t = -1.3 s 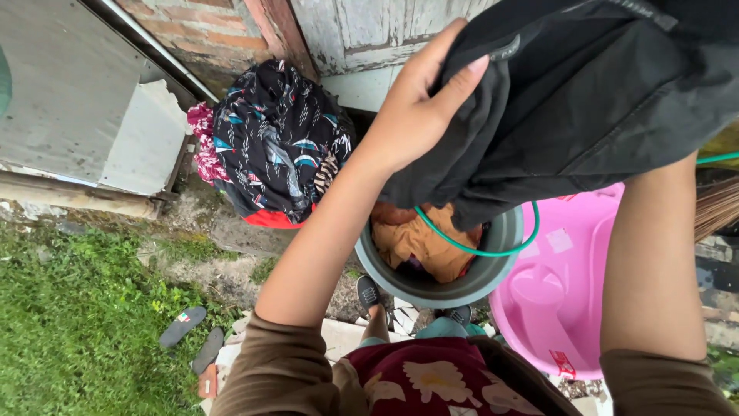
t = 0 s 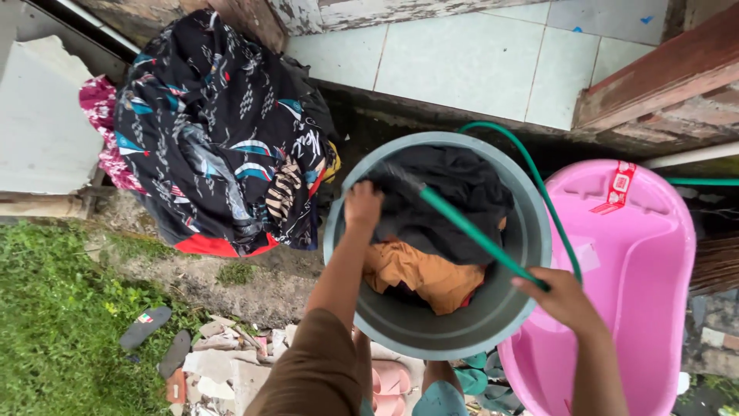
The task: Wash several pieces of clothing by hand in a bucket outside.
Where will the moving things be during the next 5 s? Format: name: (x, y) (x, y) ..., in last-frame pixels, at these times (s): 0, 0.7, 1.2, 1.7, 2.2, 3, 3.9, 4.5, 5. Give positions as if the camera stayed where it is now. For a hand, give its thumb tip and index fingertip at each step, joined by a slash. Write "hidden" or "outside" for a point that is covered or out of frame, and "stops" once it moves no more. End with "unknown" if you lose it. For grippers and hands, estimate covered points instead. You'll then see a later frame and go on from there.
plain black garment: (445, 202) (420, 210) (398, 217) (396, 212) stops
green garden hose: (497, 252) (500, 255) (499, 265) (514, 265) (534, 268) (486, 251) (485, 285) (476, 357) (476, 357)
black sailboat-print garment: (208, 133) (208, 133) (208, 133) (208, 133) (208, 133) (208, 133) (208, 133) (210, 111) (380, 238)
left hand: (379, 204)/(379, 201) (394, 235)/(394, 217) (435, 219)/(427, 203) (447, 247)/(455, 221) (475, 224)/(477, 198) (427, 247)/(429, 204) (334, 211)/(330, 200) (274, 170)/(263, 170) (327, 260)/(321, 252)
right hand: (511, 285)/(518, 289) (507, 275)/(516, 282) (510, 284)/(526, 302) (522, 287)/(535, 306) (544, 289)/(556, 310) (473, 269)/(483, 275) (434, 254)/(449, 225) (393, 239)/(395, 233) (404, 233)/(398, 220)

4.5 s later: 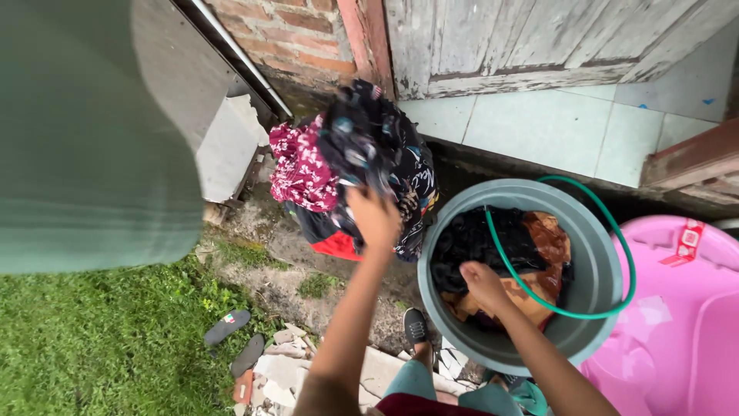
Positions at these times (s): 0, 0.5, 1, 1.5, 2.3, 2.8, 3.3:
black sailboat-print garment: (360, 144) (467, 258) (478, 279) (553, 272) (556, 255) (622, 246) (586, 283)
left hand: (389, 193)/(380, 192) (419, 271)/(412, 265) (451, 276)/(461, 248) (466, 247)/(470, 224) (527, 267)/(531, 238) (563, 262)/(556, 235) (545, 237)/(541, 233)
right hand: (463, 267)/(463, 263) (479, 261)/(472, 250) (504, 301)/(501, 275) (627, 222)/(632, 217) (610, 238)/(622, 232) outside (630, 231)/(639, 227)

